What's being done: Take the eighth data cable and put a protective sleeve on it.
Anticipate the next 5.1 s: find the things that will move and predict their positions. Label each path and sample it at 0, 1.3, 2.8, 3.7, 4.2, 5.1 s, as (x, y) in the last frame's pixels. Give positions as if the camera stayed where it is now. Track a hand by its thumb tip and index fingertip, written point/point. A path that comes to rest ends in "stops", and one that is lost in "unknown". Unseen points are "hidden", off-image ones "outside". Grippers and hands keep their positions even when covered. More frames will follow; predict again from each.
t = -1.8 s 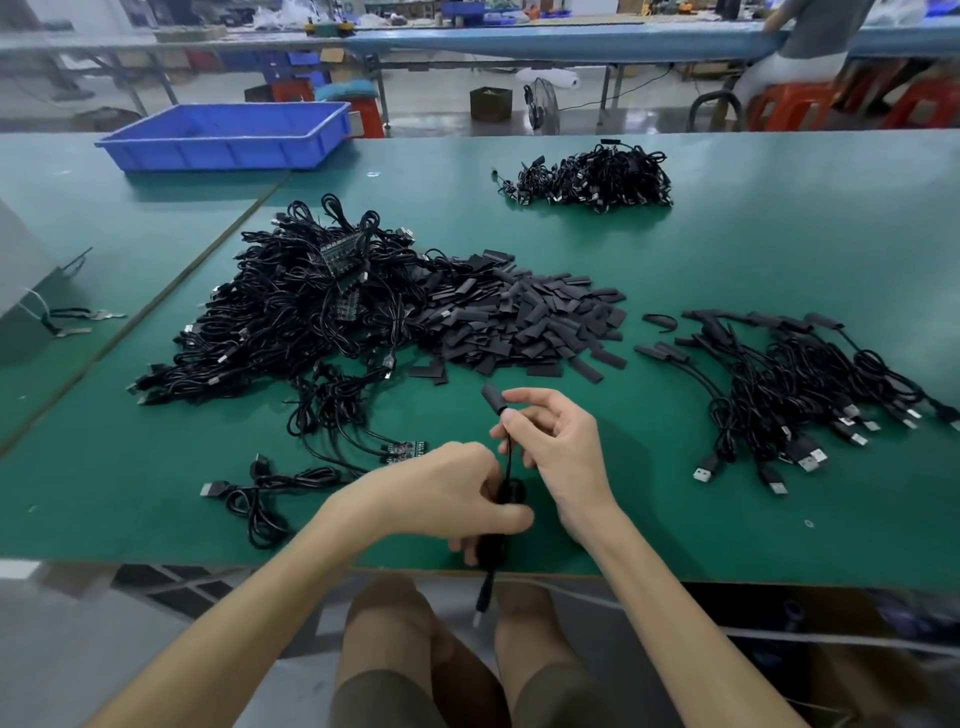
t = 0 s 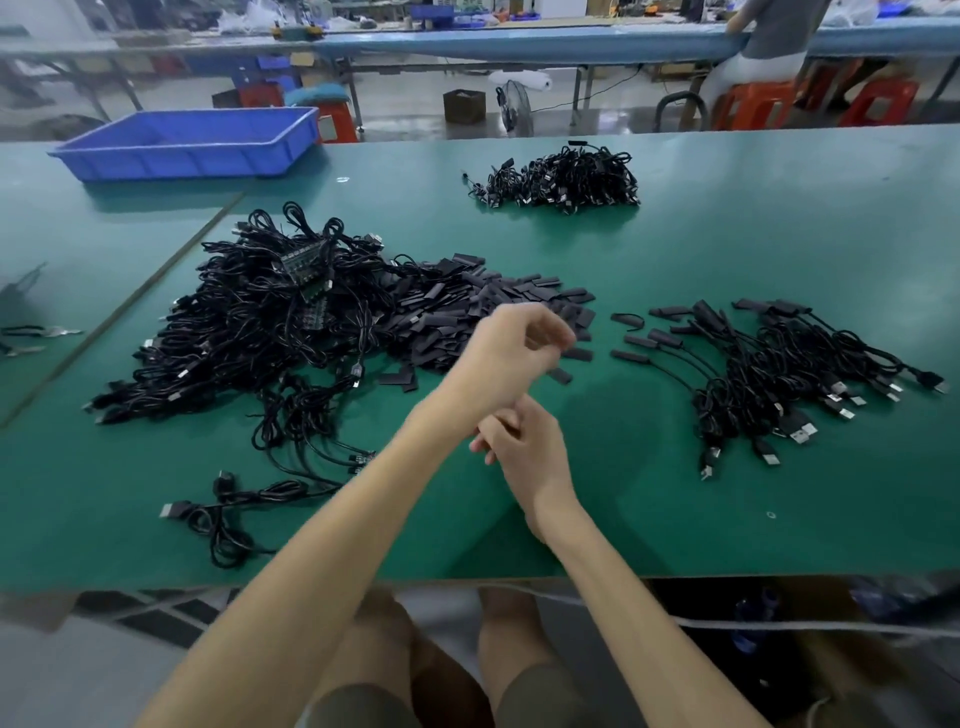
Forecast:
black USB cable with small circuit board: hidden hidden (501, 425) (506, 448) (507, 470) (510, 503)
circuit board panel with attached black cables: (360, 465) (456, 466) (464, 444) (348, 499) stops
flat black protective sleeve: hidden hidden hidden hidden (408, 377) (450, 374)
left hand: (552, 358)/(569, 347) (454, 423)/(448, 416) (494, 378)/(494, 369) (298, 441)/(340, 431) (410, 386)/(401, 373) (445, 386)/(465, 374)
right hand: (493, 425)/(481, 415) (460, 430)/(473, 445) (529, 381)/(486, 391) (537, 381)/(497, 391) (529, 383)/(498, 398) (497, 390)/(479, 417)

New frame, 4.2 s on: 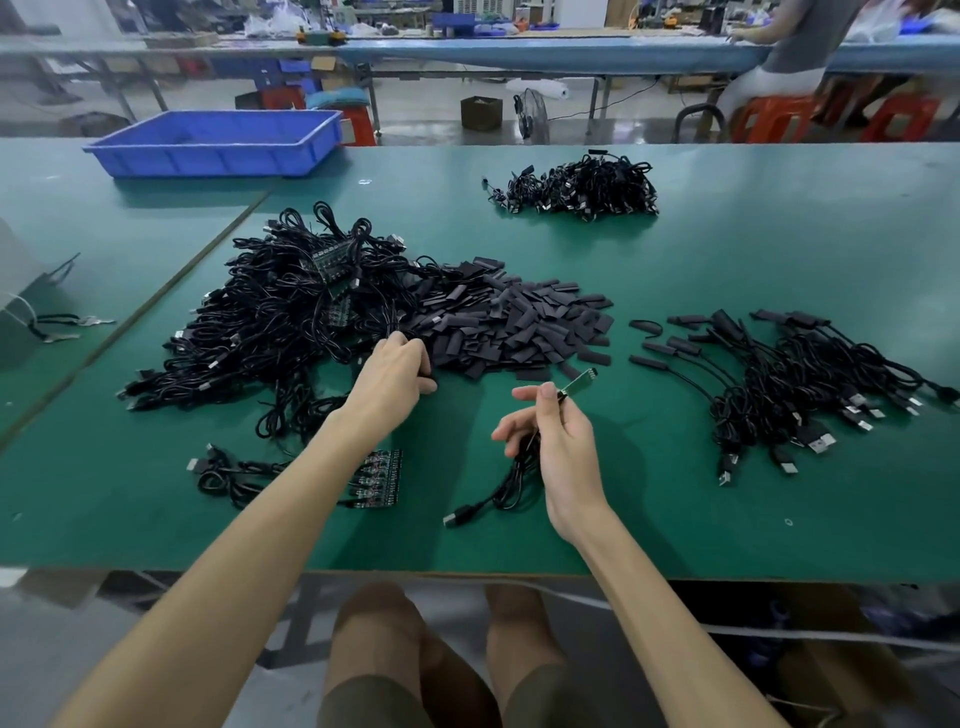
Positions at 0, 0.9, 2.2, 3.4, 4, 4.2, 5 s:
black USB cable with small circuit board: (523, 468) (526, 500) (537, 514) (527, 513) stops
flat black protective sleeve: (426, 375) (470, 372) (474, 410) (462, 426) (468, 427) (469, 425) (460, 420)
left hand: (428, 384)/(420, 372) (465, 385)/(485, 373) (473, 412)/(494, 405) (447, 427)/(467, 420) (454, 431)/(472, 425) (461, 431)/(475, 423) (459, 426)/(475, 407)
right hand: (548, 384)/(516, 398) (516, 390)/(497, 416) (485, 418)/(484, 453) stops

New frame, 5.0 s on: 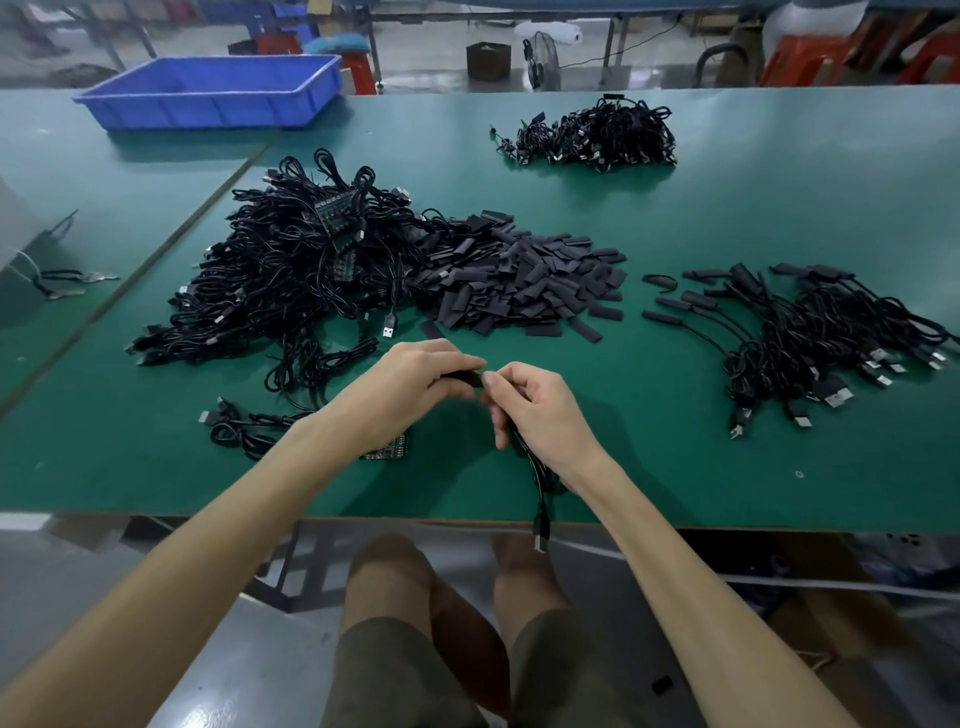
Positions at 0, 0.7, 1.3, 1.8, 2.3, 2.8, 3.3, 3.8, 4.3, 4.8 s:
flat black protective sleeve: (468, 378) (473, 386) (467, 391) (468, 390) (462, 384) (466, 395) (462, 395) (463, 373) (466, 371) (478, 360)
left hand: (467, 383)/(483, 365) (459, 387)/(466, 386) (455, 394)/(472, 390) (460, 398)/(474, 394) (448, 394)/(465, 381) (445, 401)/(465, 397) (456, 407)/(469, 401) (449, 379)/(453, 364) (444, 370)/(455, 359) (463, 346)/(463, 348)
right hand: (489, 377)/(487, 405) (488, 378)/(488, 408) (481, 386)/(483, 413) (483, 383)/(483, 411) (483, 389)/(485, 395) (482, 400)/(490, 409) (481, 397)/(489, 408) (490, 381)/(490, 393) stops

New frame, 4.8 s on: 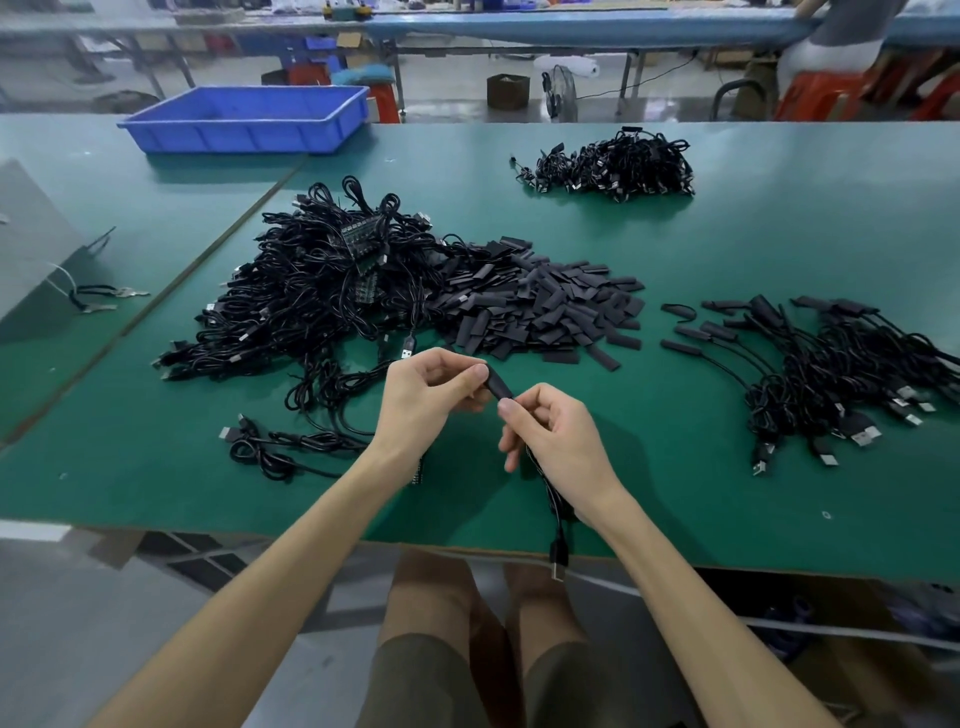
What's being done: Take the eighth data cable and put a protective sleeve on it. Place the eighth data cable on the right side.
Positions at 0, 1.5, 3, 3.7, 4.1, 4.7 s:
black USB cable with small circuit board: (555, 492) (526, 417) (700, 420) (753, 413) (757, 401) (757, 401)
circuit board panel with attached black cables: (407, 466) (407, 466) (407, 466) (407, 466) (413, 459) (420, 449)
flat black protective sleeve: (497, 384) (504, 341) hidden hidden hidden hidden
left hand: (482, 370)/(482, 371) (496, 336)/(506, 344) (690, 403)/(671, 403) (759, 418)/(742, 394) (612, 341)/(619, 340) (432, 449)/(433, 406)
right hand: (504, 402)/(511, 423) (513, 399)/(513, 400) (521, 429)/(509, 418) (543, 395)/(525, 393) (537, 406)/(516, 410) (524, 404)/(506, 404)

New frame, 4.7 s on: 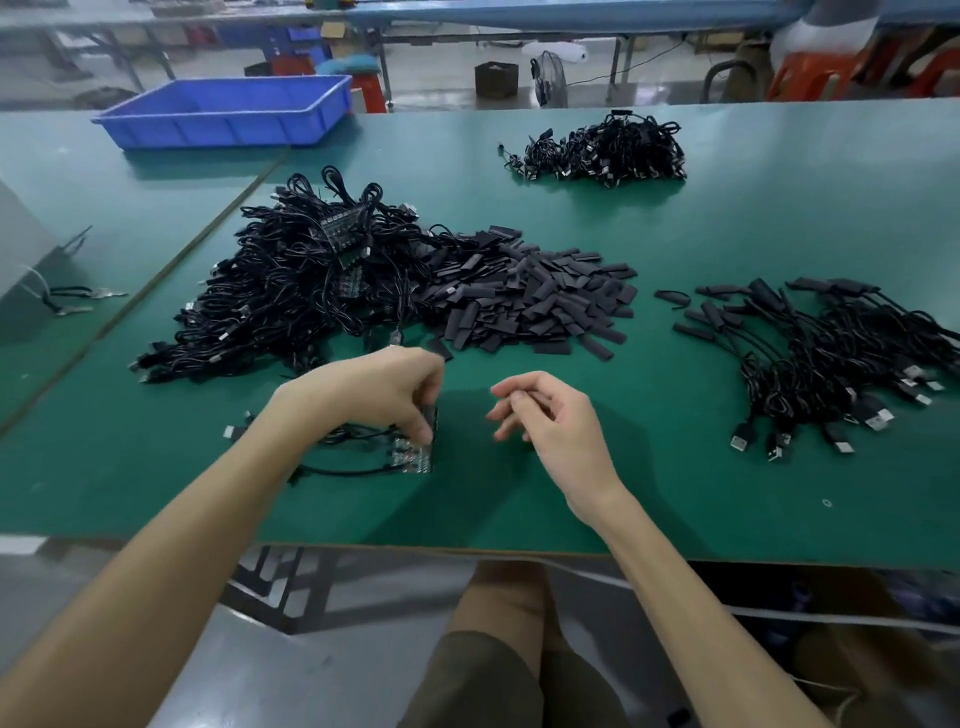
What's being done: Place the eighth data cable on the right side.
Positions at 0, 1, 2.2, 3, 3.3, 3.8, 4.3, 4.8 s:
circuit board panel with attached black cables: (410, 447) (494, 428) stops
black USB cable with small circuit board: hidden hidden (535, 351) (516, 361) (504, 368) (506, 371) (517, 372) (513, 375)
flat black protective sleeve: (439, 348) hidden hidden (442, 359) (450, 356) (466, 370) (466, 377) (469, 379)
left hand: (424, 446)/(423, 402) (498, 391)/(494, 386) (509, 325)/(525, 324) (441, 362)/(438, 355) (443, 356)/(446, 351) (432, 374)/(482, 362) (447, 374)/(477, 367) (467, 391)/(480, 371)
right hand: (517, 397)/(499, 398) (505, 404)/(512, 423) (527, 357)/(540, 326) (516, 376)/(503, 361) (505, 389)/(498, 367) (498, 394)/(494, 379) (499, 389)/(490, 400) (473, 434)/(481, 414)

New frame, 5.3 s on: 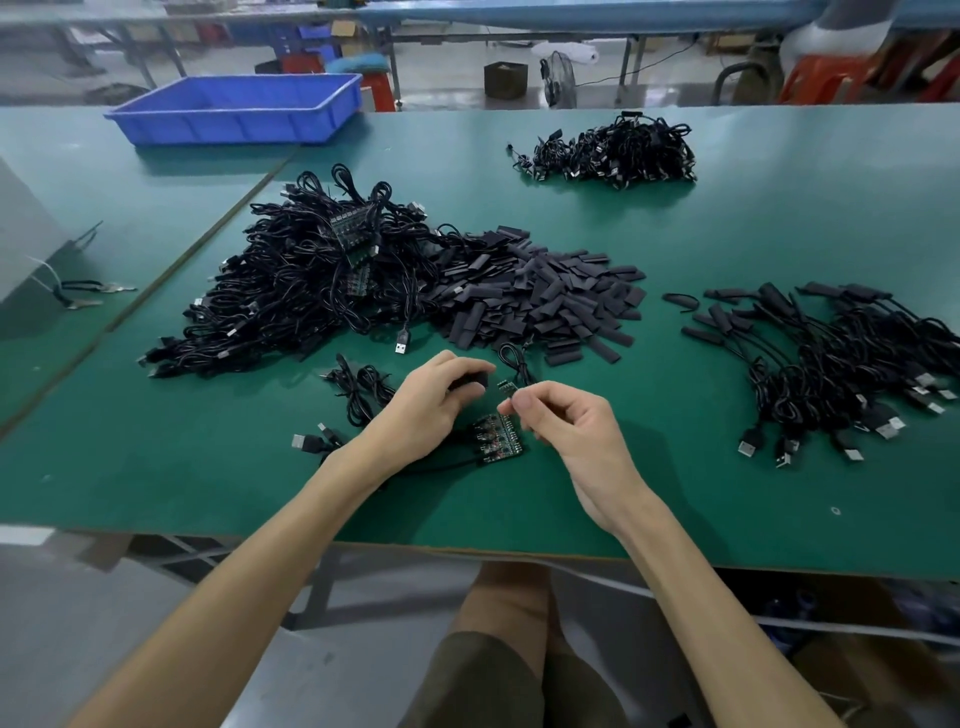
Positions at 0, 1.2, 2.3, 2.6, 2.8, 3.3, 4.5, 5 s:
flat black protective sleeve: (473, 380) (483, 382) (490, 399) (492, 392) (490, 390) (493, 393) (486, 398) (491, 400)
left hand: (471, 384)/(491, 367) (482, 386)/(488, 396) (500, 408)/(517, 373) (483, 398)/(499, 367) (467, 396)/(490, 377) (477, 404)/(498, 387) (493, 406)/(499, 392) (496, 409)/(504, 396)
right hand: (516, 397)/(504, 406) (521, 387)/(521, 381) (507, 407)/(505, 398) (510, 395)/(506, 386) (520, 389)/(504, 380) (512, 394)/(518, 395) (525, 392)/(523, 392) (510, 403)/(510, 400)

